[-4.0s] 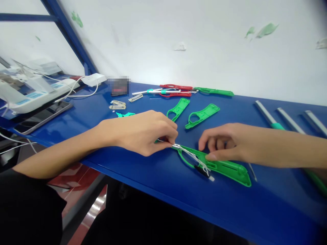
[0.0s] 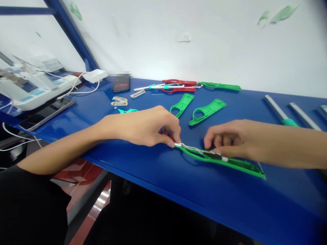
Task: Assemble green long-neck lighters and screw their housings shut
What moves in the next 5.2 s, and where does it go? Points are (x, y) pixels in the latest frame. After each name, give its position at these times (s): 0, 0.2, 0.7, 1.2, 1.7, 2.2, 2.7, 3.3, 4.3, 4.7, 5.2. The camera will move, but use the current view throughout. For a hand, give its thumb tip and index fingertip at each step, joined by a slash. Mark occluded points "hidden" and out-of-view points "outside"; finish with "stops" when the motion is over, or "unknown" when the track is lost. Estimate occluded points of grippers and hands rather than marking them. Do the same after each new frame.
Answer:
long green lighter housing half: (230, 163) (230, 163) (228, 166) (232, 166) (220, 158) (219, 159) (207, 155) (209, 155) (210, 155) (213, 151) (219, 157)
metal neck tube with wires and igniter: (180, 145) (180, 145) (182, 147) (184, 150) (182, 144) (182, 145) (182, 144) (183, 144) (183, 144) (184, 144) (192, 142)
left hand: (174, 145)/(178, 147) (175, 147)/(178, 148) (179, 144)/(168, 155) (181, 151)/(176, 155) (178, 145)/(182, 148) (179, 146)/(182, 149) (178, 147)/(181, 150) (179, 147)/(183, 148) (180, 147)/(183, 149) (180, 147)/(184, 148) (187, 141)/(191, 143)
right hand: (208, 154)/(211, 155) (207, 154)/(210, 155) (207, 159)/(212, 157) (208, 156)/(214, 158) (213, 177)/(213, 163) unknown

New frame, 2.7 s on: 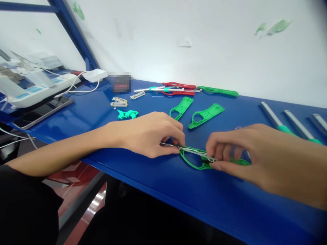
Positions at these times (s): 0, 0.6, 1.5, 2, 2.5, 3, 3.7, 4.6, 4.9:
long green lighter housing half: (205, 159) (207, 160) (208, 160) (211, 156) (217, 161) (222, 160) stops
metal neck tube with wires and igniter: (181, 148) (181, 147) (182, 148) (182, 147) (191, 145) (194, 146) stops
left hand: (177, 150)/(179, 153) (177, 151)/(182, 152) (179, 151)/(182, 152) (179, 151)/(183, 152) (186, 144)/(190, 146) (185, 145)/(188, 147) (186, 146)/(191, 149) stops

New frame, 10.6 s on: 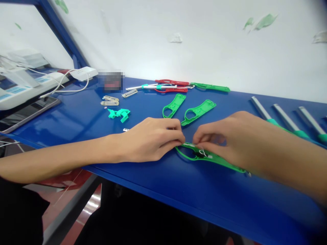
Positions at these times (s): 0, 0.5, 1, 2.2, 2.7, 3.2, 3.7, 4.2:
metal neck tube with wires and igniter: (186, 145) (186, 145) (186, 144) (193, 145) (193, 145) (193, 147) (194, 149) (197, 149)
left hand: (179, 141)/(183, 145) (182, 148)/(184, 146) (182, 147)/(183, 145) (181, 148)/(191, 146) (176, 145)/(187, 147) (178, 147)/(188, 148) (178, 147)/(188, 149) (180, 146)/(191, 146)
right hand: (201, 142)/(198, 150) (203, 141)/(199, 150) (202, 141)/(203, 149) (207, 144)/(201, 150) (207, 144)/(198, 150) (206, 143)/(197, 151) (206, 145)/(196, 152) (218, 117)/(204, 121)

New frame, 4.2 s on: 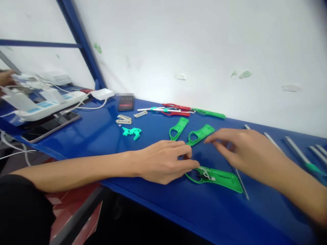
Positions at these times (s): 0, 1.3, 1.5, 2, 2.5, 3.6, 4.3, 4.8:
metal neck tube with wires and igniter: (201, 168) (167, 162) stops
clear plastic gas tank: (125, 118) (125, 118) (125, 115) (178, 134) (188, 142) (189, 142) (188, 142) (199, 134)
left hand: (187, 165)/(196, 165) (124, 121)/(124, 118) (125, 118)/(127, 115) (172, 134)/(170, 132) (183, 140)/(184, 133) unknown
right hand: (217, 142)/(205, 144) (208, 142)/(198, 145) (208, 140)/(197, 142) (188, 150)/(184, 131) (188, 147)/(187, 142) (192, 146)/(189, 143) (190, 145)/(188, 143) (198, 136)/(200, 137)

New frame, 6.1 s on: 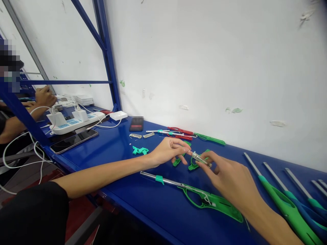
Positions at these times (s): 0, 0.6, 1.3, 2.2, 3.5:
clear plastic gas tank: (200, 159) (202, 159) (198, 163) (197, 164) (193, 163)
tiny white valve cap: (190, 152) (190, 155) (190, 158) (188, 160) (188, 161)
left hand: (192, 150)/(190, 151) (192, 152)/(192, 153) (194, 154)/(184, 152) (194, 157)/(178, 151) (193, 158)/(182, 157)
right hand: (198, 161)/(203, 162) (199, 158)/(204, 160) (196, 162)/(202, 166) (196, 164)/(204, 171) (198, 166)/(199, 170)

